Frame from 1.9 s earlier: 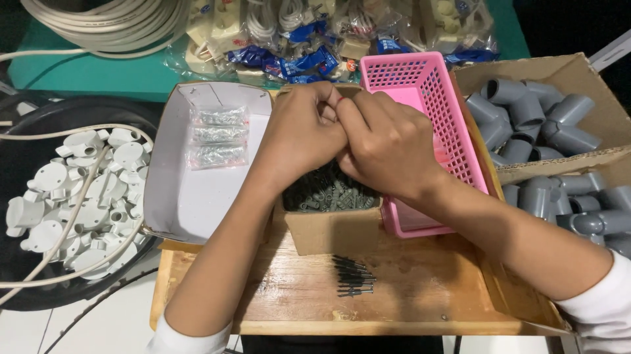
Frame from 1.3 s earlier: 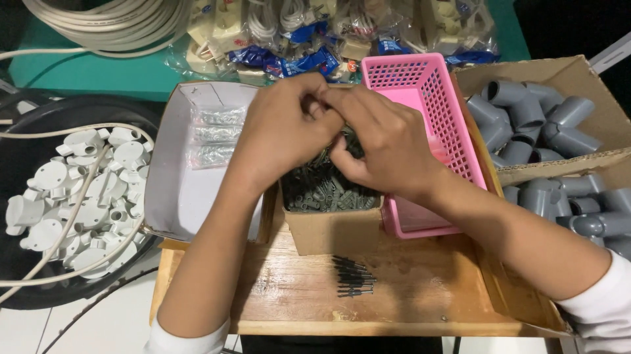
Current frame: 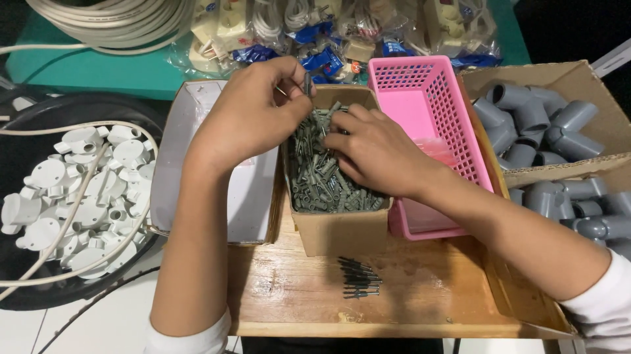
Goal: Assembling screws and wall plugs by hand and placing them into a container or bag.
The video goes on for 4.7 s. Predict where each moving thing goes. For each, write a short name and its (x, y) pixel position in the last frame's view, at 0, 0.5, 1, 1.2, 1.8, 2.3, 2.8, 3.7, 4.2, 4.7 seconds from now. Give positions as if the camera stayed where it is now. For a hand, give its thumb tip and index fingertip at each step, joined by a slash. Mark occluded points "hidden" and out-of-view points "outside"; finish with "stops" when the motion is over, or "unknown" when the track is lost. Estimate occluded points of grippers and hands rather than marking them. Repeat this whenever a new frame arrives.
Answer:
grey wall plug: (308, 85) (310, 85) (310, 87) (309, 87) (303, 101) (314, 131) (312, 132) (316, 137) (319, 140) (312, 137)
silver screw: hidden hidden hidden hidden (331, 135) (323, 125) (322, 125) (330, 130) (329, 135) (322, 133)
left hand: (298, 105)/(305, 102) (303, 102)/(307, 104) (304, 105)/(306, 105) (303, 106)/(303, 105) (291, 118)/(297, 112) (297, 146)/(304, 150) (296, 144)/(302, 148) (298, 141)/(306, 149) (300, 143)/(305, 150) (293, 145)/(300, 151)
right hand: (345, 157)/(330, 144) (343, 165)/(339, 163) (338, 163)/(329, 163) (332, 168)/(332, 169) (339, 129)/(339, 123) (331, 123)/(321, 117) (332, 126)/(321, 119) (331, 131)/(330, 118) (334, 122)/(348, 149) (330, 125)/(333, 140)

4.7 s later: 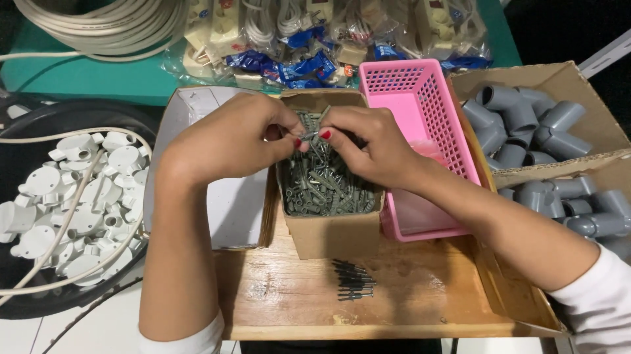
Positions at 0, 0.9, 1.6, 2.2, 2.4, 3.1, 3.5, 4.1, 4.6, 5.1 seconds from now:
grey wall plug: (306, 138) (308, 144) (314, 140) (315, 134) (324, 127) (347, 261) (358, 318) hidden hidden hidden
silver screw: (315, 134) (317, 140) (322, 136) (328, 125) (341, 119) (362, 258) (372, 318) hidden hidden hidden
left hand: (286, 146)/(294, 152) (286, 157)/(293, 152) (290, 155)/(301, 146) (296, 148)/(306, 138) (308, 142)/(315, 126) outside (357, 328)/(357, 315) (353, 315)/(347, 279) (358, 301)/(343, 261) (306, 332)/(310, 315)
right hand: (323, 125)/(326, 140) (323, 135)/(345, 156) (324, 131)/(327, 143) (324, 133)/(326, 137) (340, 128)/(338, 125) outside/(355, 332) (374, 323)/(375, 310) (366, 318)/(361, 276) (367, 294)/(365, 267) outside

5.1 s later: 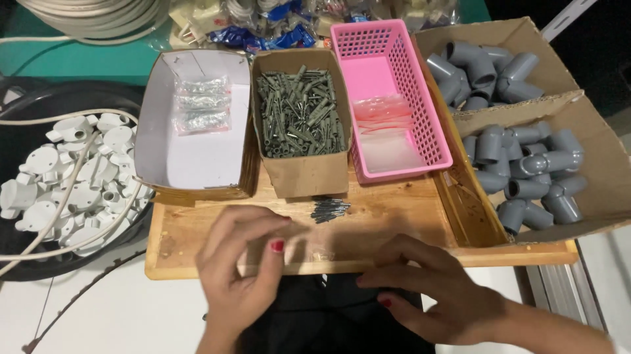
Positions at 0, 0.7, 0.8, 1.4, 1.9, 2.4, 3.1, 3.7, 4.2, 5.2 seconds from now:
grey wall plug: hidden hidden hidden hidden hidden (273, 90) (249, 57) (246, 55) (251, 59) (259, 67)
left hand: (280, 238)/(283, 222) (273, 91)/(276, 55) (255, 74)/(271, 28) (280, 109)/(280, 61) (268, 94)/(258, 48) (268, 103)/(274, 65) (251, 76)/(255, 47) (251, 74)/(252, 46) (255, 80)/(259, 49) (261, 85)/(265, 58)
right hand: (391, 300)/(364, 286) (299, 119)/(283, 116) (290, 123)/(277, 120) (302, 106)/(291, 101) (284, 110)/(265, 75) (285, 110)/(267, 74) (303, 80)/(294, 76) (304, 112)/(304, 116) (296, 123)/(285, 120) (308, 78)/(298, 75)

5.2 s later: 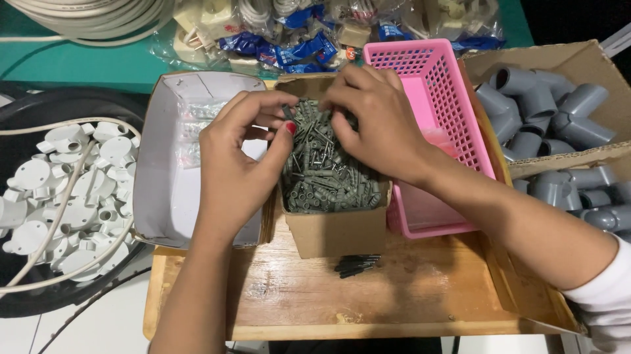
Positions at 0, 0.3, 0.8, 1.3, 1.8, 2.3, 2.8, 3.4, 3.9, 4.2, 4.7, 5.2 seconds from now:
right hand: (339, 115)/(328, 110) (350, 111)/(332, 100) (349, 152)/(337, 146) (365, 135)/(367, 133) (368, 144)/(338, 145) (349, 159)/(337, 140) (360, 160)/(343, 155) (355, 162)/(352, 161) (354, 172)/(342, 159) (349, 169)/(344, 161) (333, 178)/(336, 170) (330, 163)/(320, 148)

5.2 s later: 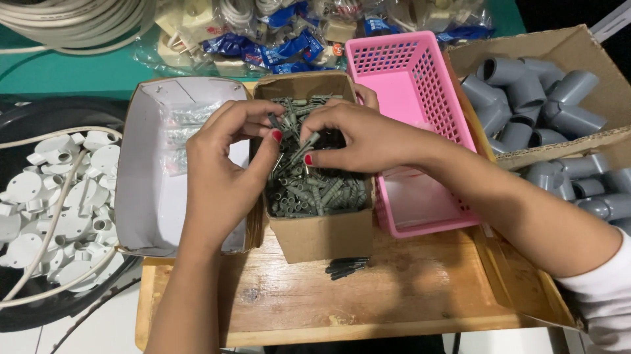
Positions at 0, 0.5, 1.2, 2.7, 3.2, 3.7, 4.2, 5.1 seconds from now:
grey wall plug: (275, 122) (277, 123) (276, 124) (288, 128) (285, 126) (289, 132) (289, 128) (287, 127)
silver screw: hidden hidden hidden (308, 117) (295, 116) (297, 126) (299, 121) (299, 118)
left hand: (274, 142)/(283, 113) (275, 145)/(283, 115) (275, 145)/(283, 115) (280, 147)/(291, 122) (276, 146)/(287, 121) (280, 150)/(291, 128) (276, 145)/(288, 122) (279, 145)/(291, 120)
right hand: (316, 163)/(306, 148) (304, 135)/(303, 131) (330, 151)/(331, 157) (306, 124)/(294, 111) (307, 120)/(294, 109) (306, 124)/(307, 119) (307, 123)/(302, 113) (310, 119)/(306, 119)

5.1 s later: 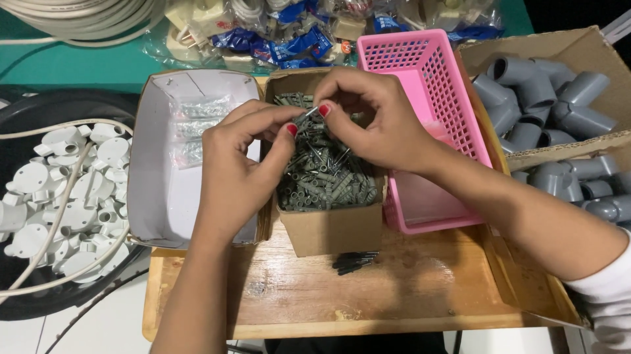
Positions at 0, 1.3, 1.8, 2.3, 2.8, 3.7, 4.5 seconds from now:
grey wall plug: (300, 120) (291, 123) (296, 124) (300, 129) (282, 127) (342, 294) (360, 284)
silver screw: (312, 111) (311, 117) (307, 122) (310, 127) (300, 126) (364, 290) (379, 285)
left hand: (291, 138)/(303, 113) (294, 135)/(298, 118) (298, 136)/(301, 119) (300, 136)/(304, 123) (290, 137)/(297, 121) (344, 301)/(345, 281) (348, 320)/(343, 276)
right hand: (322, 113)/(319, 112) (316, 131)/(311, 111) (316, 120)/(329, 151) (316, 132)/(323, 149) (316, 121)/(322, 128) (386, 288)/(378, 287) (387, 294)/(383, 284)

